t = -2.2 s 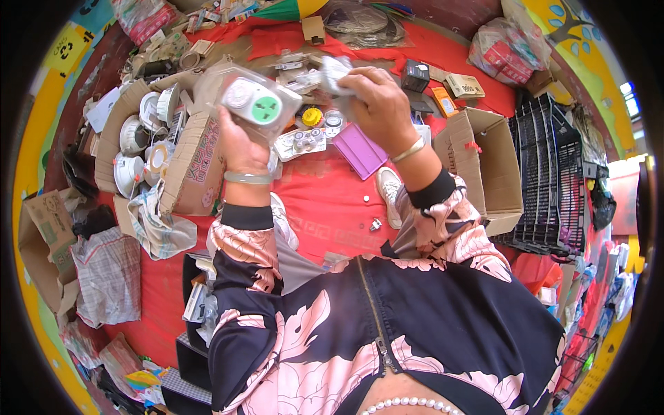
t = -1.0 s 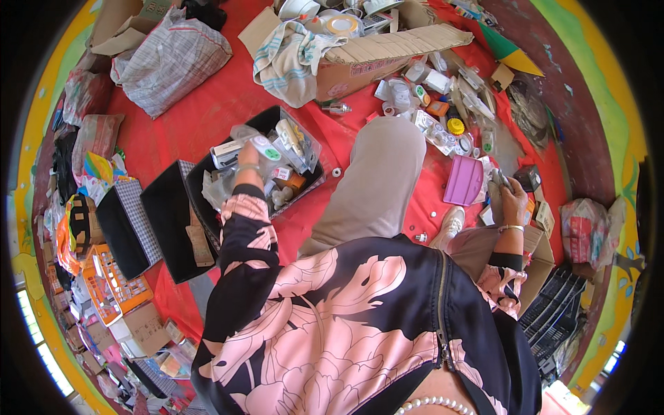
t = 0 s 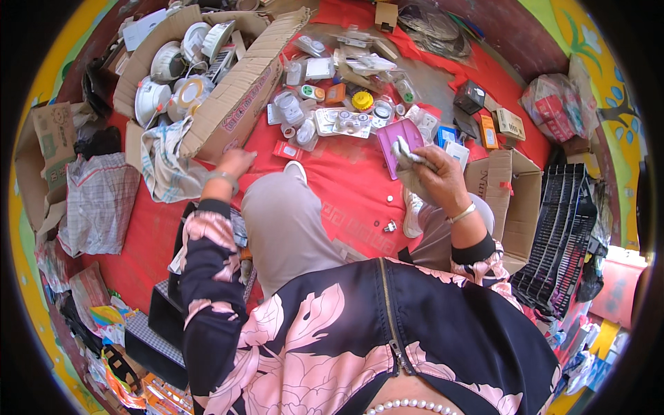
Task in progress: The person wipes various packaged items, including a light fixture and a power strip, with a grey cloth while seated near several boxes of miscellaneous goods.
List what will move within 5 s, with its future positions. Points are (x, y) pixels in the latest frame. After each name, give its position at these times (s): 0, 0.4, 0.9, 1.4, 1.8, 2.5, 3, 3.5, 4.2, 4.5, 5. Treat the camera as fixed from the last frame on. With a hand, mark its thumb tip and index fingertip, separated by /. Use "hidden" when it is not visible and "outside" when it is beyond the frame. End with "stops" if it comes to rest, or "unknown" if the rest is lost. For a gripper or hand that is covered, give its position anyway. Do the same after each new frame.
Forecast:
grey cloth: (408, 166) (419, 160) (428, 164) (446, 164) (455, 155) (430, 64) (429, 63) (501, 91) (411, 144) (377, 84) (439, 114)
white timer socket in clear blister pack: (296, 118) (296, 118) (298, 111) (349, 79) (432, 74) (436, 129) (446, 151) (448, 134) (368, 80) (374, 58) (372, 65)
left hand: (255, 153)/(242, 160) (310, 102)/(293, 103) (307, 113)/(274, 109) (320, 101)/(340, 84) (290, 111)/(371, 48) (386, 144)/(413, 119) (387, 152)/(418, 134) (393, 115)/(426, 124) (334, 76)/(360, 68) (343, 81)/(374, 77) (329, 69)/(367, 59)
right hand: (421, 168)/(416, 155) (432, 170)/(428, 155) (443, 173)/(438, 159) (453, 155)/(448, 144) (477, 140)/(471, 125) (456, 84)/(455, 68) (450, 92)/(458, 65) (519, 90)/(514, 83) (425, 127)/(417, 111) (371, 116)/(372, 98) (466, 94)/(459, 74)

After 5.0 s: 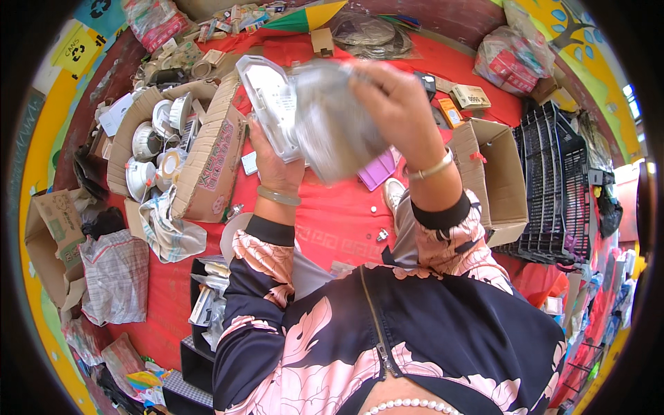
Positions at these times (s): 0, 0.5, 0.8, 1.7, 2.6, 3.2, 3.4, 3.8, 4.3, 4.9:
grey cloth: (332, 119) (311, 117) (306, 160) (308, 157) (366, 171) (352, 72) (341, 72) (368, 64) (337, 60) (310, 97)
white timer socket in clear blister pack: (270, 106) (250, 94) (249, 114) (247, 117) (307, 116) (339, 138) (339, 147) (329, 142) (341, 151) (296, 82)
left hand: (254, 118)/(284, 97) (260, 122)/(276, 104) (230, 121)/(249, 100) (243, 121)/(255, 102) (286, 131)/(314, 110) (305, 134)/(337, 124) (310, 140)/(339, 132) (301, 131)/(330, 124) (324, 144)/(341, 126) (295, 136)/(319, 124)
right hand: (345, 92)/(337, 79) (278, 148)/(276, 130) (308, 191)/(303, 178) (320, 144)/(317, 123) (353, 141)/(346, 134) (358, 98)/(357, 75) (343, 97)/(338, 77) (406, 55)/(394, 39) (343, 82)/(333, 59) (311, 149)/(302, 134)

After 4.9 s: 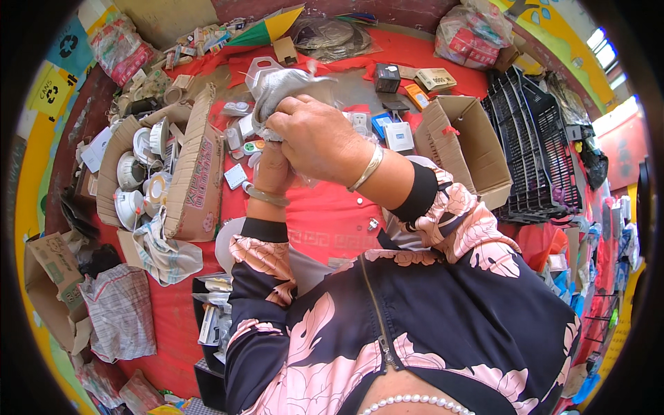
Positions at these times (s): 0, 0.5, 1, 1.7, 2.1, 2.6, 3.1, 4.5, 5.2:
grey cloth: (280, 93) (346, 130) (384, 71) (290, 90) (355, 48) (313, 79) (316, 121) (269, 156) (298, 143)
white timer socket in clear blister pack: (266, 85) (248, 118) (265, 122) (309, 147) (295, 134) (297, 124) (277, 122) (253, 111) (252, 127)
left hand: (272, 133)/(292, 122) (212, 139)/(241, 105) (237, 127)/(255, 109) (292, 146)/(309, 125) (279, 145)/(300, 124) (272, 126)/(295, 113) (246, 121)/(275, 103) (233, 119)/(257, 104) (224, 129)/(242, 110)
right hand: (288, 140)/(277, 129) (360, 111)/(349, 105) (373, 44)/(371, 46) (305, 104)/(278, 68) (344, 31)/(358, 15) (325, 73)/(299, 67) (323, 123)/(314, 107) (292, 145)/(272, 140) (308, 149)/(301, 143)

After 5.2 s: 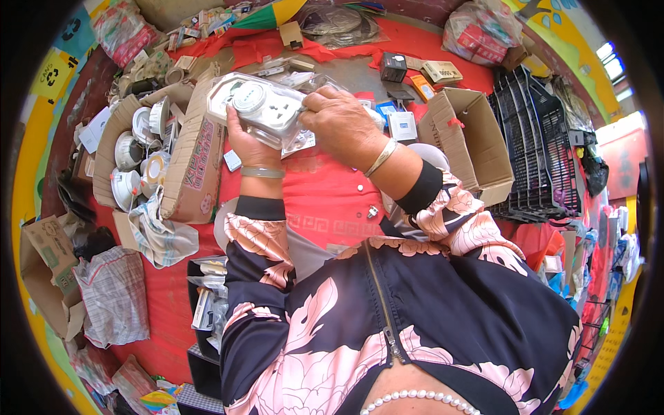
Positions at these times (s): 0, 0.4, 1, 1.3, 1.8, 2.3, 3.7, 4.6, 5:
grey cloth: (304, 122) (293, 142) (358, 88) (312, 111) (353, 124) (360, 124) (377, 104) (406, 112) (385, 99)
white timer socket in clear blister pack: (256, 106) (260, 106) (293, 125) (301, 164) (196, 362) (219, 360) hidden hidden hidden
carded blister pack with two round devices: (299, 143) (299, 143) (299, 143) (299, 143) (299, 143) (299, 143) (299, 143) (280, 144) (292, 94)
left hand: (227, 107)/(247, 88) (224, 108)/(246, 87) (275, 129)/(293, 109) (274, 184)/(281, 155) (190, 373)/(185, 361) (229, 358)/(230, 365) (271, 150)/(267, 127) (293, 142)/(288, 131) (281, 99)/(286, 89)
right hand: (315, 129)/(307, 123) (310, 148)/(298, 141) (364, 83)/(355, 53) (317, 97)/(292, 87) (347, 104)/(340, 93) (349, 111)/(343, 102) (387, 79)/(371, 77) (415, 93)/(396, 91) (399, 77)/(389, 76)

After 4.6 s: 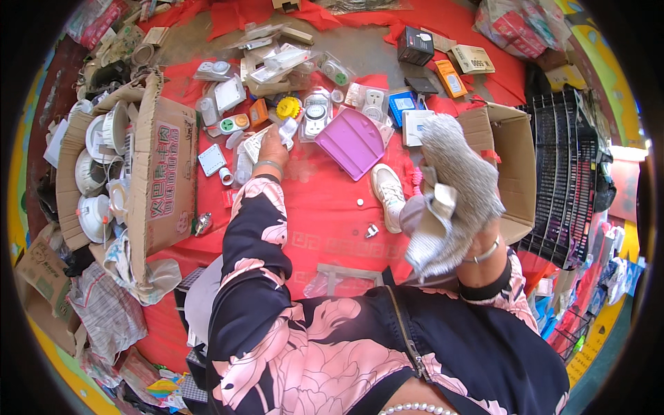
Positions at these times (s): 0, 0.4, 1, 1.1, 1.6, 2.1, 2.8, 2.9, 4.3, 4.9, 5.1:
grey cloth: (452, 195) (423, 150) (346, 180) (288, 225) (372, 140) (360, 140) (289, 219) (302, 215) (286, 204) (355, 228) (347, 213)
carded blister pack with two round devices: (266, 142) (271, 118) (320, 218) (321, 239) (288, 213) (263, 181) (258, 155) (257, 167) (227, 175) (261, 169) (282, 163)
left hand: (282, 139)/(277, 124) (254, 129)/(263, 104) (308, 220)/(319, 182) (316, 225)/(325, 187) (267, 206)/(288, 175) (224, 169)/(257, 149) (228, 165)/(266, 137) (213, 168)/(249, 133) (185, 174)/(216, 134) (197, 187)/(229, 133) (212, 203)/(240, 136)
right hand: (477, 168)/(444, 146) (453, 118)/(437, 111) (371, 180)/(373, 169) (325, 207)/(299, 218) (398, 141)/(381, 124) (378, 142)/(369, 113) (298, 215)/(288, 203) (308, 216)/(299, 203) (321, 199)/(303, 183) (328, 193)/(319, 170) (336, 193)/(344, 166)

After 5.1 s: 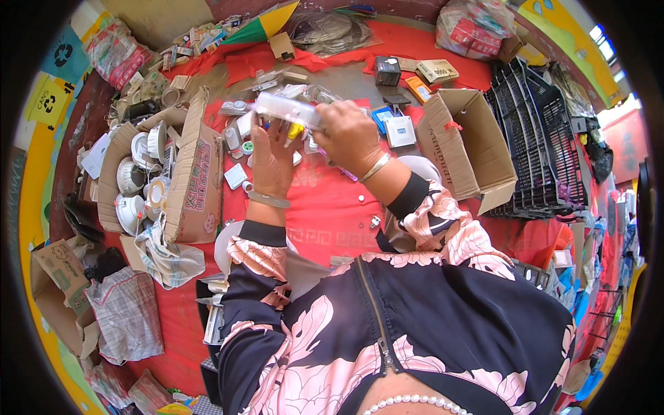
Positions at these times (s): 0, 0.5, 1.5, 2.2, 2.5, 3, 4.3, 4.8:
grey cloth: (327, 140) (356, 88) (290, 97) (335, 140) (334, 144) (341, 102) (314, 132) (364, 113)
carded blister pack with two round devices: (287, 110) (284, 128) (309, 147) (282, 135) (287, 132) (271, 125) (320, 163) (307, 138)
left hand: (251, 127)/(265, 110) (266, 126)/(283, 112) (307, 151)/(311, 126) (290, 141)/(288, 119) (299, 141)/(292, 123) (257, 124)/(264, 110) (332, 152)/(328, 132) (308, 141)/(307, 126)
right hand: (319, 128)/(319, 110) (365, 60)/(358, 52) (313, 114)/(296, 110) (319, 122)/(311, 114) (317, 120)/(305, 95) (341, 82)/(341, 57) (334, 123)/(324, 123) (361, 105)/(345, 101)

